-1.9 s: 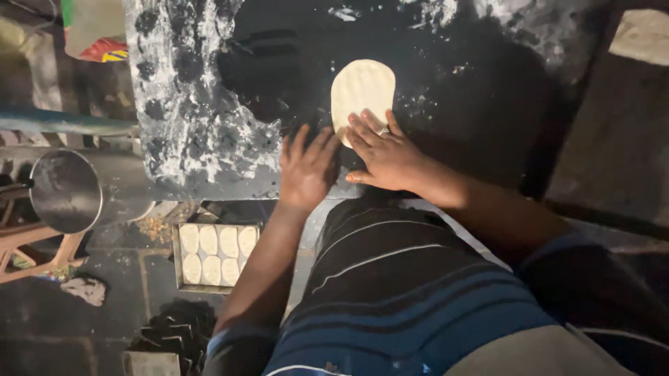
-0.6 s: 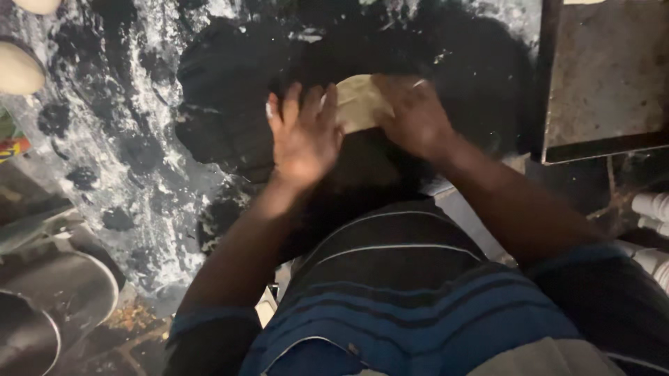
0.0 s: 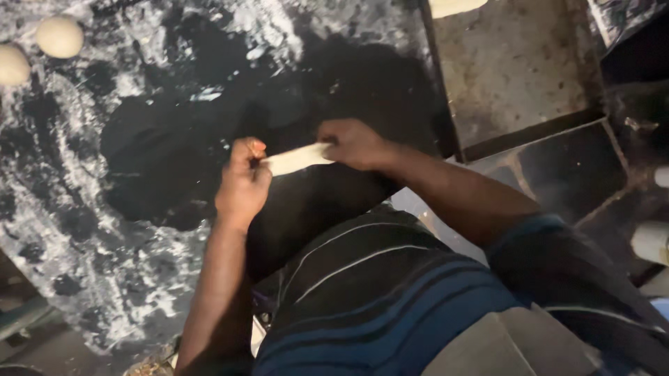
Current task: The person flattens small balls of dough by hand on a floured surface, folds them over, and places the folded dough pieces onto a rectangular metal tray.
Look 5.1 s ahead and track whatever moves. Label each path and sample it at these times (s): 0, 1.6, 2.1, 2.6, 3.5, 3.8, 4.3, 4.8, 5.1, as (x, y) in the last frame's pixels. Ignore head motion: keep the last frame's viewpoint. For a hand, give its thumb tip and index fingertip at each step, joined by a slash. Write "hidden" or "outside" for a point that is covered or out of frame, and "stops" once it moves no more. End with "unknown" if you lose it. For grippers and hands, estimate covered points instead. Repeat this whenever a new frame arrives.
pale dough piece: (299, 159) (436, 43) stops
pale dough piece: hidden hidden hidden hidden (163, 160) (256, 187) (245, 202) (251, 162) (259, 144)
left hand: (264, 164)/(260, 150) (128, 259)/(93, 262) (73, 299)/(33, 307) (74, 289)/(47, 291) (93, 290)/(55, 298) (95, 290)/(58, 296) (88, 293)/(52, 296) (94, 280)/(63, 281) (102, 267)/(74, 269)
right hand: (325, 153)/(320, 141) (409, 124)/(402, 109) outside unknown

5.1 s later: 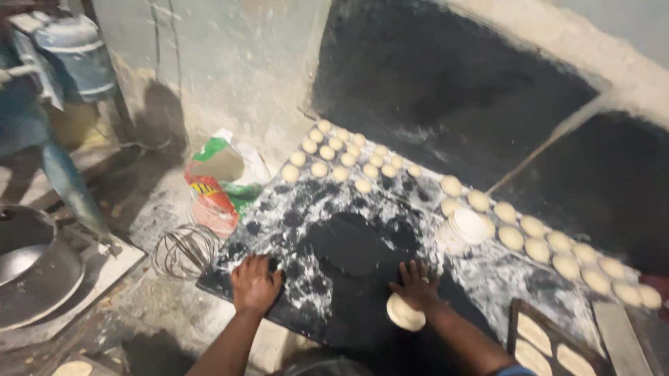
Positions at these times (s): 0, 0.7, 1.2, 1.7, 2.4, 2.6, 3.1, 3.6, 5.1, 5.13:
pale dough piece: (406, 311) (411, 328) (415, 316) (411, 327) (413, 321) (401, 322) (417, 321) (407, 326) (412, 331) (414, 331)
left hand: (278, 270)/(266, 255) (289, 275)/(278, 260) (289, 269)/(277, 255) (283, 267)/(272, 254) (281, 268)/(273, 258) (268, 274)/(259, 263) (359, 338)/(369, 324) (384, 339)/(389, 332) (403, 311)/(404, 309) (405, 311)/(405, 309)
right hand: (389, 288)/(403, 263) (393, 302)/(406, 286) (386, 299)/(407, 276) (387, 310)/(413, 291) (366, 332)/(390, 301) (375, 329)/(401, 301) (380, 374)/(393, 333) (396, 348)/(398, 349) (416, 343)/(422, 339) (416, 343)/(422, 340)

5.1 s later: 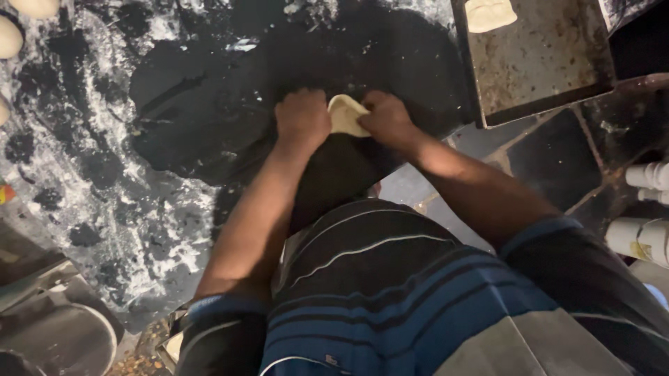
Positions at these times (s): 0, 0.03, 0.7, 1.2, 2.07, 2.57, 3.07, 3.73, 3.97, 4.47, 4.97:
pale dough piece: (346, 115) (346, 115) (479, 68) (502, 19) stops
pale dough piece: hidden hidden hidden hidden hidden hidden outside (204, 139) (204, 139) (188, 164) (217, 140)
left hand: (320, 108)/(320, 105) (322, 107)/(320, 104) (471, 52)/(470, 40) (473, 47)/(473, 13) (241, 102)/(226, 87) outside outside (254, 192)/(237, 179) (225, 224)/(203, 212) (132, 231)/(90, 231) (125, 234)/(91, 229)
right hand: (360, 120)/(363, 108) (360, 121)/(363, 110) (522, 60)/(524, 53) (553, 58)/(574, 36) (548, 120)/(563, 111) (492, 210)/(509, 192) (482, 219)/(494, 204) (485, 158)/(490, 143) (412, 162)/(410, 143) (236, 186)/(201, 142) (228, 150)/(221, 124)

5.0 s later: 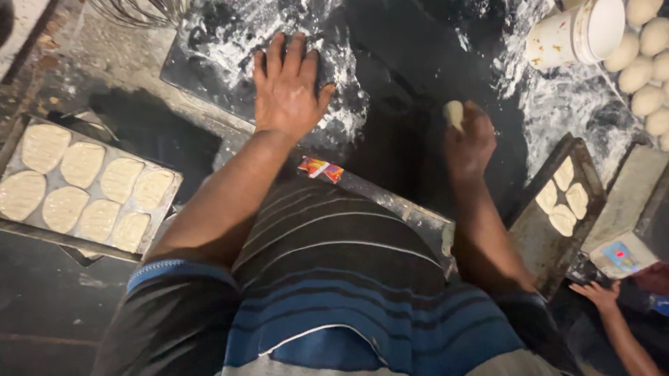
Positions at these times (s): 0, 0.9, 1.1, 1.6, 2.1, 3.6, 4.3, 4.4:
pale dough piece: (454, 114) (442, 155) (441, 152) (450, 148) (465, 150) (441, 166) (470, 156) (461, 150)
left hand: (330, 88)/(309, 50) (329, 78)/(315, 50) (328, 77)/(314, 50) (341, 81)/(327, 54) (340, 80)/(328, 55) (331, 82)/(320, 60) stops
right hand: (431, 122)/(455, 105) (472, 132)/(467, 132) (474, 111)/(499, 97) (448, 104)/(480, 81) (432, 116)/(466, 91) (445, 160)/(466, 141) (494, 157)/(494, 157) (465, 174)/(462, 165)

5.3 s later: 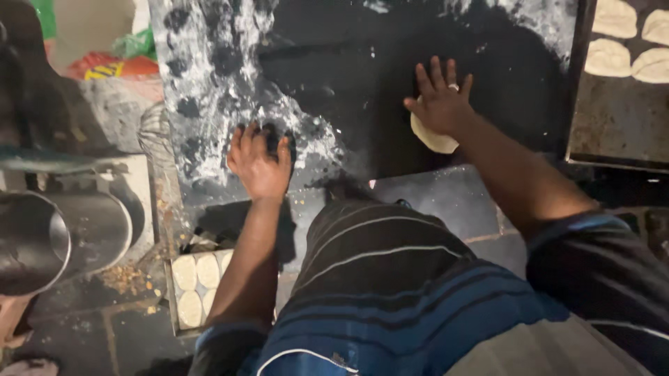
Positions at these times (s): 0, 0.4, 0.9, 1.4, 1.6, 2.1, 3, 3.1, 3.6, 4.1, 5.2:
pale dough piece: (435, 129) (439, 123) (447, 105) (479, 98) (499, 86) (494, 105) (511, 85) (504, 89) (524, 102) (656, 116) outside
left hand: (284, 139)/(268, 131) (284, 135)/(267, 126) (299, 136)/(283, 127) (433, 157)/(431, 122) (467, 141)/(469, 102) (450, 158)/(454, 131) (487, 104)/(487, 77) (479, 87)/(479, 68) (499, 87)/(508, 72) (606, 105)/(612, 87) (479, 138)/(475, 123)
right hand: (401, 113)/(420, 72) (408, 141)/(428, 96) (422, 127)/(439, 83) (460, 108)/(456, 75) (464, 143)/(473, 98) (465, 169)/(464, 143) (492, 109)/(498, 90) (500, 99)/(504, 84) (515, 115)/(514, 108) (645, 129)/(644, 124) (618, 139)/(631, 113)

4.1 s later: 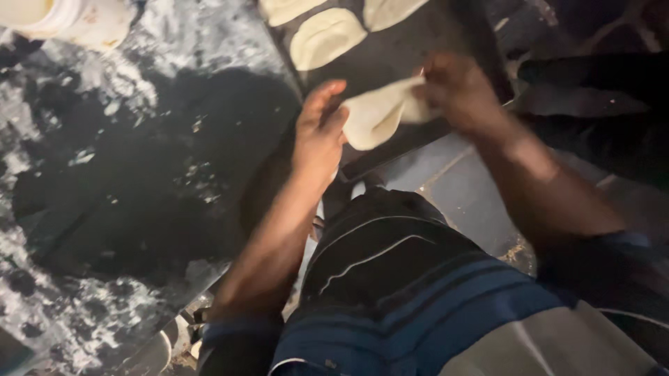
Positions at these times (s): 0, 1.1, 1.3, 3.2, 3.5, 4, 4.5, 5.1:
pale dough piece: (382, 111) (441, 42) (429, 43) hidden (262, 148) stops
small dough ball: hidden hidden hidden hidden (126, 241) (126, 241) (126, 241) (109, 240)
small dough ball: hidden hidden hidden hidden outside (23, 271) (50, 262) (51, 330)
left hand: (346, 114)/(340, 90) (268, 215)/(257, 204) (250, 245)/(239, 236) (84, 332)/(70, 336) (88, 330)/(75, 335) (104, 330)/(81, 338) stops
right hand: (419, 93)/(418, 86) (426, 96)/(416, 63) (431, 81)/(437, 56) unknown

